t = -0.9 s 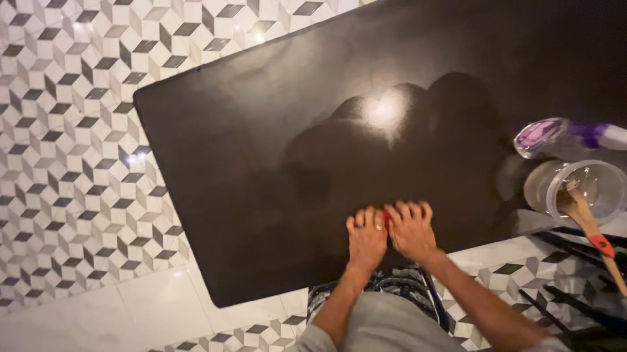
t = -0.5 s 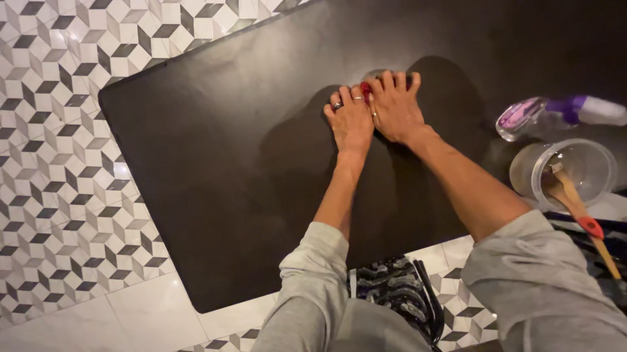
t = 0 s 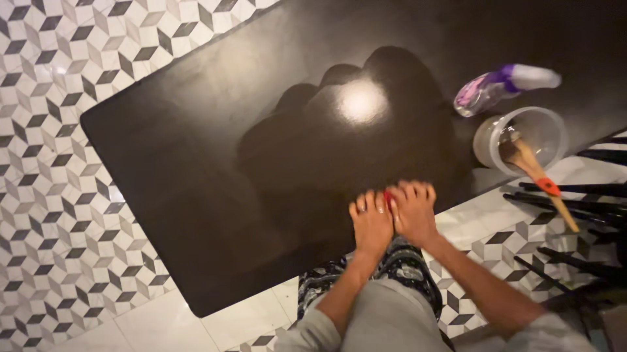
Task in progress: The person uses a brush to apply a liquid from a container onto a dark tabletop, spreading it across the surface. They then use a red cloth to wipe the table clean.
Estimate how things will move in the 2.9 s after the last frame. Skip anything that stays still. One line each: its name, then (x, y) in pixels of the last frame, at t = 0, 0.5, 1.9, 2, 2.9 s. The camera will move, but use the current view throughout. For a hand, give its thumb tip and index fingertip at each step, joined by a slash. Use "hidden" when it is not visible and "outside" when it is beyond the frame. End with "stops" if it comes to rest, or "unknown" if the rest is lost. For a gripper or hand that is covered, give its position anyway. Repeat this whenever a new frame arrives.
red cloth: (388, 198) (380, 156) (425, 184) (419, 181) (465, 156)
clear plastic container with wooden brush: (521, 142) (521, 142) (521, 142) (523, 161) (436, 187)
left hand: (389, 205)/(380, 192) (379, 163)/(372, 150) (432, 211)/(413, 201) (430, 212)/(409, 201) (463, 282)/(450, 247)
right hand: (391, 203)/(389, 188) (386, 161)/(383, 144) (550, 159)/(532, 146) (547, 159)/(533, 147) (455, 184)/(453, 172)

